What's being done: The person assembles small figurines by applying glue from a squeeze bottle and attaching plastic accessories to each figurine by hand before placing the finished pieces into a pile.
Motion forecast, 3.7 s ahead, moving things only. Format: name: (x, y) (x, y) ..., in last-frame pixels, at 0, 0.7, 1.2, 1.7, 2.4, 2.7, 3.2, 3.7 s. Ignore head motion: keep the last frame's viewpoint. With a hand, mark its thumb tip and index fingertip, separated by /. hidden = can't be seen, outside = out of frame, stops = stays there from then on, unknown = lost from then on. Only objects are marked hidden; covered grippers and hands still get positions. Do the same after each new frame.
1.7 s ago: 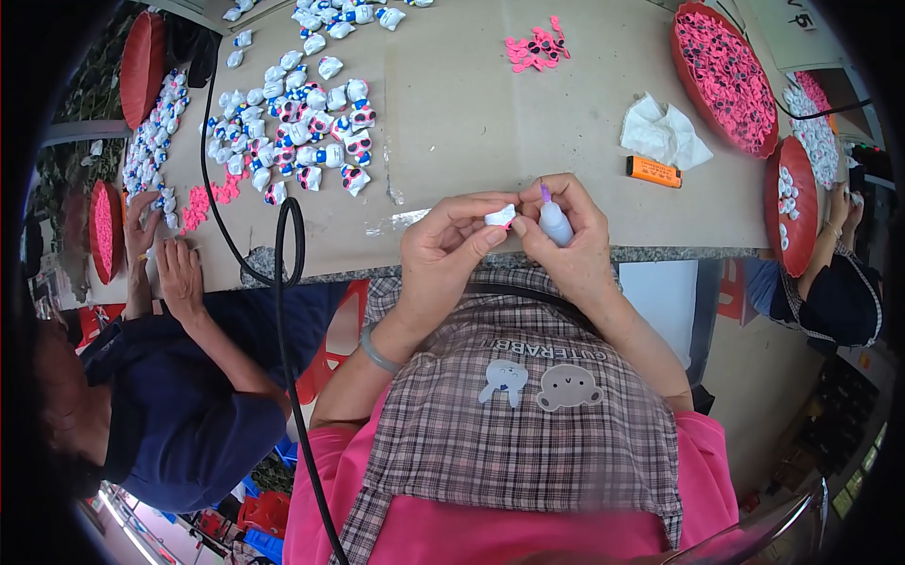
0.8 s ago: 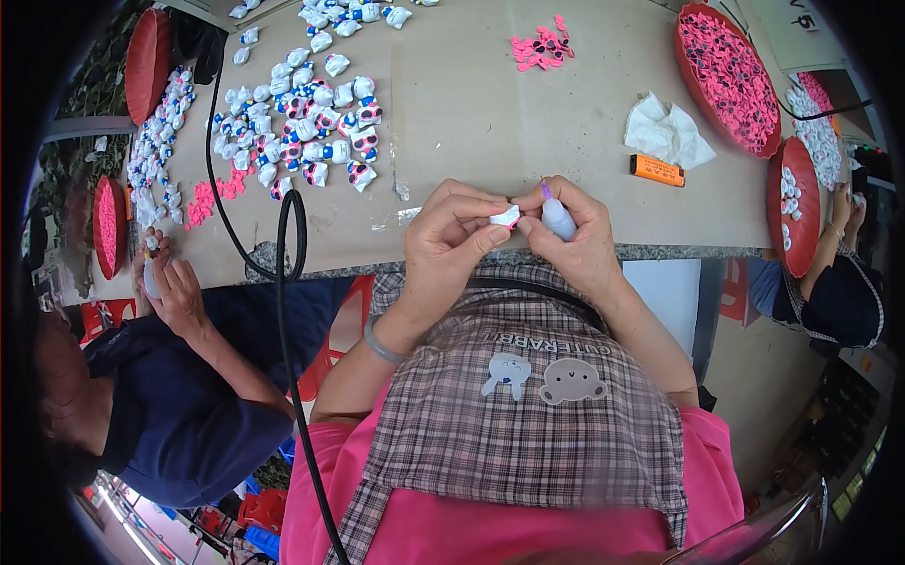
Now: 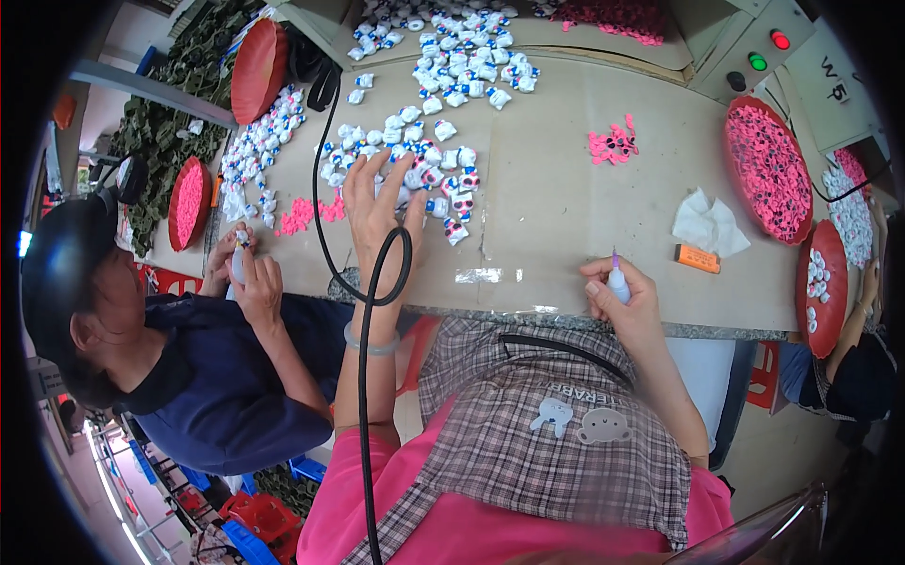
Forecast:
glue squeeze bottle with purple tip: (618, 282) (624, 282) (657, 273) (661, 278) (650, 295) stops
white cat figurine with blue body: hidden (566, 169) (567, 254) (569, 269) stops
left hand: (419, 193)/(410, 162) (560, 171)/(564, 151) (569, 264)/(579, 239) (568, 281)/(576, 245) (569, 286)/(577, 254) stops
right hand: (589, 286)/(585, 273) (611, 284)/(614, 254) (642, 277)/(653, 243) (671, 283)/(687, 225) (640, 302)/(672, 252) (638, 302)/(670, 253) (636, 305)/(670, 256) (630, 302)/(663, 255)

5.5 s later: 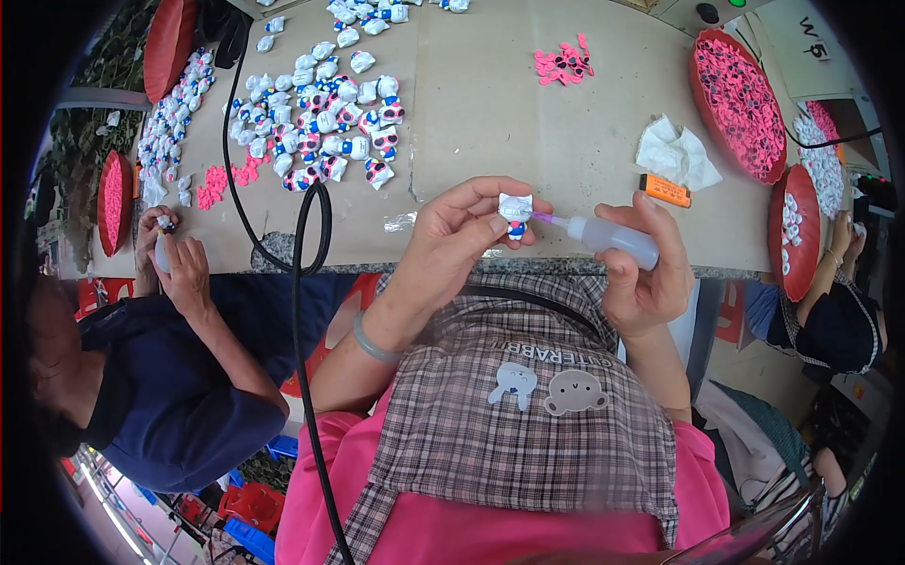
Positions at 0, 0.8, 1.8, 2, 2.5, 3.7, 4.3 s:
glue squeeze bottle with purple tip: (614, 239) (611, 239) (637, 141) (633, 82) (623, 98) (593, 205) (575, 210)
white cat figurine with blue body: hidden (510, 210) (510, 202) (509, 200) (510, 200) (532, 218) (517, 210)
tiny pink sunglasses: hidden hidden hidden hidden (587, 94) (536, 226) (519, 219)
right hand: (595, 252)/(636, 193) (597, 247)/(632, 193) (626, 132)/(628, 118) (608, 86)/(605, 76) (595, 102)/(601, 95) (549, 227)/(568, 217) (529, 218)/(548, 201)

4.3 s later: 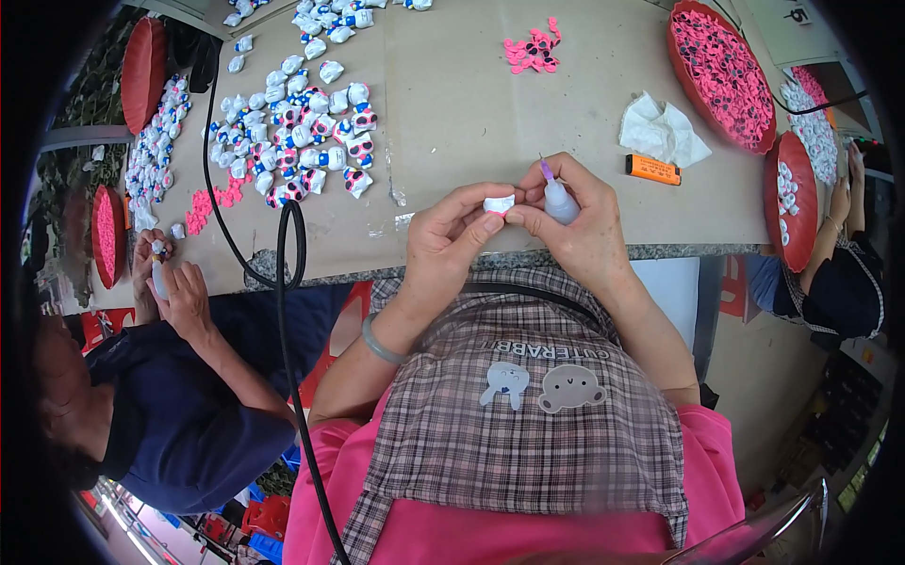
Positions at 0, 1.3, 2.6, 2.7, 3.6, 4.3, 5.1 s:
glue squeeze bottle with purple tip: (559, 199) (559, 203) (571, 153) (571, 153) (574, 156) (568, 162) (561, 166)
left hand: (501, 219)/(508, 188) (496, 222)/(502, 194) (277, 76)/(286, 53) (281, 78)/(290, 52) (256, 87)/(270, 68) (296, 72)/(302, 50) outside
right hand: (513, 212)/(531, 192) (511, 217)/(512, 200) (569, 162)/(553, 117) (568, 162)/(552, 117) (570, 161)/(552, 115) (562, 158)/(553, 114) (551, 159)/(542, 125)

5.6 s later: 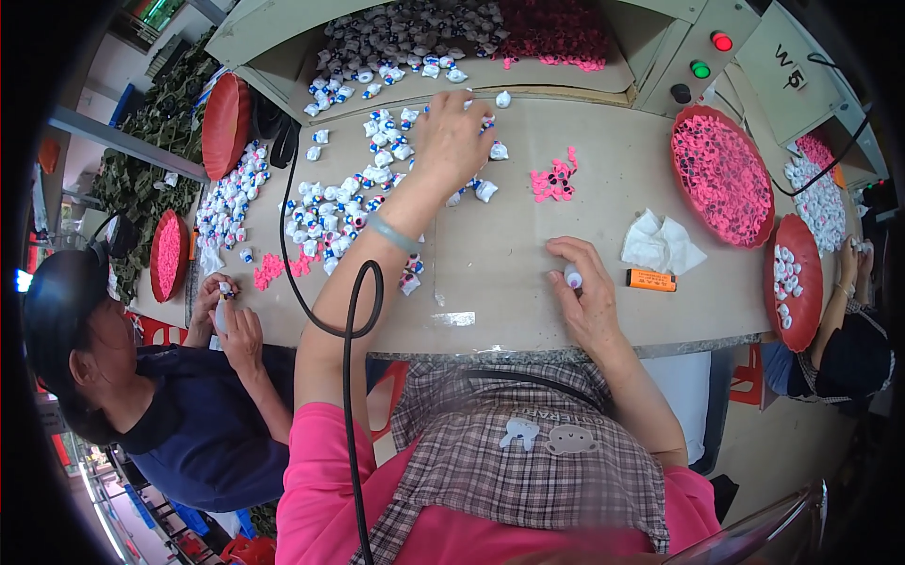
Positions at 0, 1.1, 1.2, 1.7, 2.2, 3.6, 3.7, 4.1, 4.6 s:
glue squeeze bottle with purple tip: (573, 278) (594, 264) (595, 262) (596, 262) (597, 260) (587, 254) (588, 253) (592, 264) (587, 262)
white figurine head piece: hidden (498, 185) (499, 184) (495, 198) (443, 208) (382, 266) (382, 266) hidden hidden
white cat figurine with blue body: hidden hidden hidden hidden (478, 194) (478, 194) (478, 194) (488, 189) (512, 252)
left hand: (488, 136)/(486, 117) (478, 172)/(502, 169) (478, 176)/(500, 170) (486, 205)/(495, 182) (428, 213)/(440, 189) (370, 269)/(372, 257) (387, 268)/(390, 255) (492, 203)/(490, 187) (498, 250)/(513, 232)
right hand: (559, 274)/(557, 249) (574, 259)/(581, 226) (574, 258)/(581, 226) (574, 258)/(582, 225) (574, 256)/(579, 225) (572, 260)/(587, 211) (572, 260)/(588, 209) (575, 269)/(584, 229) (580, 266)/(581, 238)

